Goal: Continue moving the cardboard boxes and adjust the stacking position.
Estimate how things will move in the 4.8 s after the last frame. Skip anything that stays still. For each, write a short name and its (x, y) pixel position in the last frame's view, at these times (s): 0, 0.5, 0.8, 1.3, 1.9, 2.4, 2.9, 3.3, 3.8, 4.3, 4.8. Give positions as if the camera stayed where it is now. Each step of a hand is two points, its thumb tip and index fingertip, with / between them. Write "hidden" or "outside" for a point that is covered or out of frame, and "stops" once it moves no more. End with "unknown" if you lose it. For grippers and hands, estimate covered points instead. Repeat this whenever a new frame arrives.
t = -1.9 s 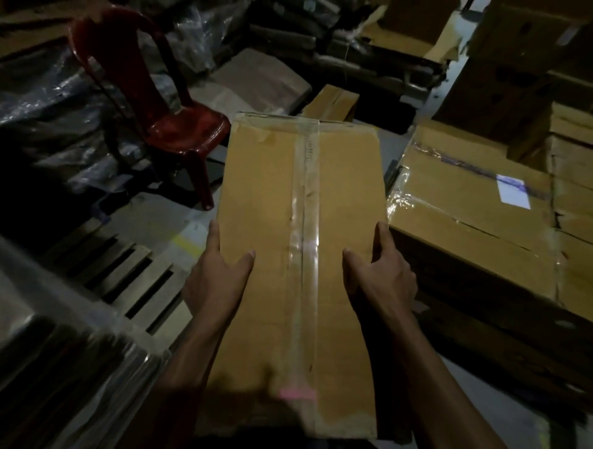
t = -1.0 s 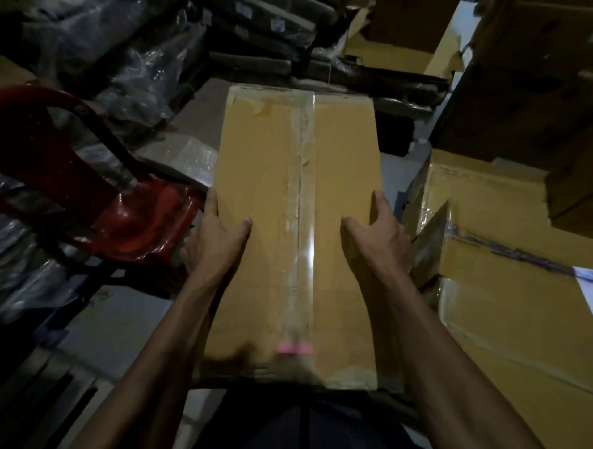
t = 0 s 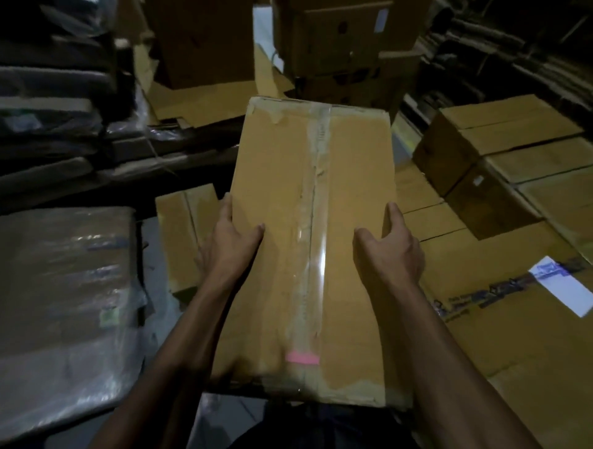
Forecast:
taped cardboard box with pink sticker: (311, 241) (353, 165) (373, 145) (396, 138) (430, 178) (443, 200) (441, 208) (440, 211) (442, 203) (438, 197) (436, 196)
left hand: (265, 220)/(228, 188) (321, 141)/(300, 115) (346, 119)/(330, 96) (384, 112)/(381, 97) (417, 156)/(413, 140) (422, 178)/(421, 165) (420, 184)/(418, 172) (419, 190)/(417, 178) (404, 193)/(409, 178) (358, 203)/(375, 187) (359, 202)/(370, 191)
right hand: (361, 223)/(397, 199) (397, 159)/(424, 149) (416, 141)/(444, 135) (435, 141)/(454, 160) (456, 186)/(475, 208) (457, 216)/(486, 236) (455, 224)/(486, 247) (455, 227)/(483, 239) (430, 235)/(455, 240) (393, 263)/(423, 259) (395, 266)/(423, 258)

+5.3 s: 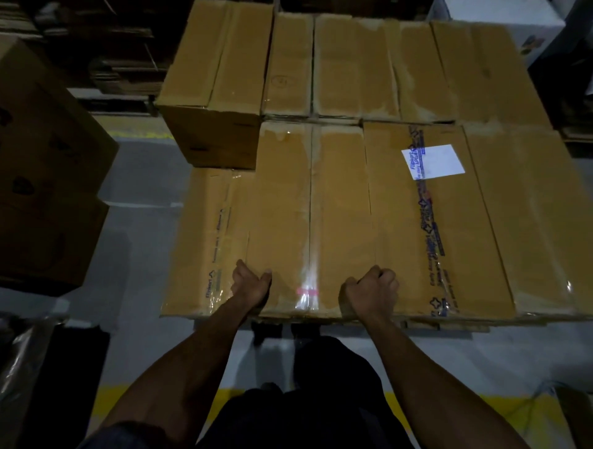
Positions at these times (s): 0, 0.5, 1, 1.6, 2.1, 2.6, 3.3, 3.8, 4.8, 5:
taped cardboard box with pink sticker: (310, 215) (305, 202) (306, 199) (309, 197) (310, 194) (307, 194) (301, 228) (299, 233) (306, 366) (306, 366)
left hand: (268, 268)/(236, 260) (266, 264)/(239, 268) (273, 252)/(247, 250) (273, 256)/(250, 248) (278, 247)/(249, 237) (275, 250)/(240, 228) (253, 300)/(251, 264) (253, 302)/(248, 272) outside outside
right hand: (353, 277)/(373, 274) (347, 253)/(370, 253) (342, 258)/(372, 255) (347, 259)/(376, 257) (346, 260)/(374, 250) (349, 257)/(370, 243) (369, 311)/(373, 275) (356, 310)/(364, 290) outside/(182, 423) outside

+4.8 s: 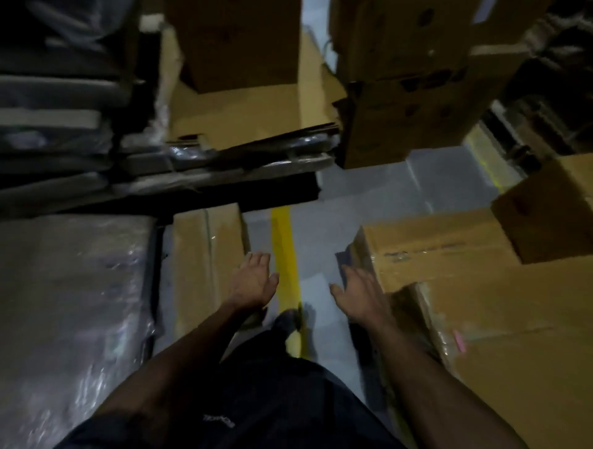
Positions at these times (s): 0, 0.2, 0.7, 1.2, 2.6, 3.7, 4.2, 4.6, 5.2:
plain cardboard box with clear tape: (209, 264) (209, 264) (209, 264) (209, 264) (223, 268) (306, 190) (389, 154) (410, 139) (439, 166)
left hand: (277, 272)/(265, 256) (233, 299)/(218, 283) (141, 293)/(131, 292) (164, 275)/(156, 281) (201, 269)/(177, 250) (273, 172)/(266, 131) (365, 131)/(361, 95) (399, 115)/(408, 92) (433, 142)/(444, 121)
right hand: (332, 280)/(345, 263) (294, 289)/(305, 267) (219, 274)/(237, 254) (219, 263)/(242, 252) (250, 272)/(272, 260) (337, 214)/(393, 209) (416, 174)/(473, 177) (432, 164)/(486, 177) (459, 189)/(486, 224)

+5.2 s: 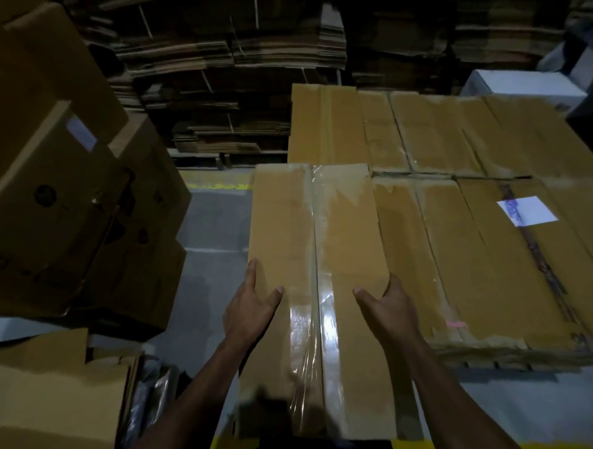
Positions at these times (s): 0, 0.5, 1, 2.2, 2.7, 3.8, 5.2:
plain cardboard box with clear tape: (317, 292) (336, 266) (336, 257) (334, 250) stops
left hand: (281, 285)/(250, 257) (305, 261)/(278, 248) (310, 255)/(284, 243) (310, 254)/(280, 236) (302, 276)/(279, 258) (295, 344)/(280, 303) (308, 271)/(291, 264)
right hand: (355, 286)/(386, 272) (366, 261)/(385, 258) (365, 260)/(392, 251) (365, 255)/(384, 240) (368, 274)/(385, 256) (391, 351)/(396, 316) (376, 282)/(392, 283)

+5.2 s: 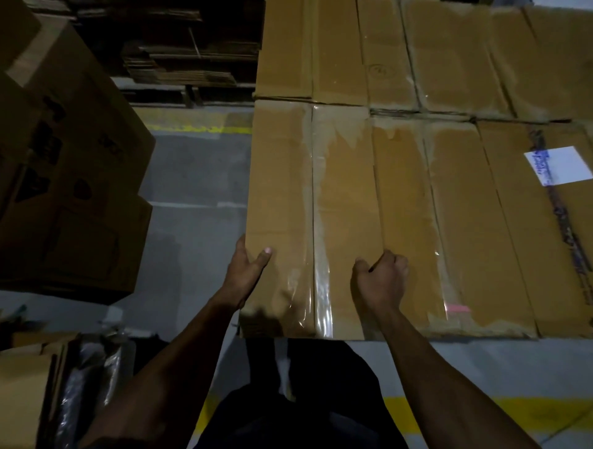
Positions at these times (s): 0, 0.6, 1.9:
left hand: (273, 246)/(255, 234) (275, 249)/(256, 234) (250, 335)/(245, 290)
right hand: (362, 258)/(382, 258) (362, 258)/(387, 252) (362, 336)/(379, 298)

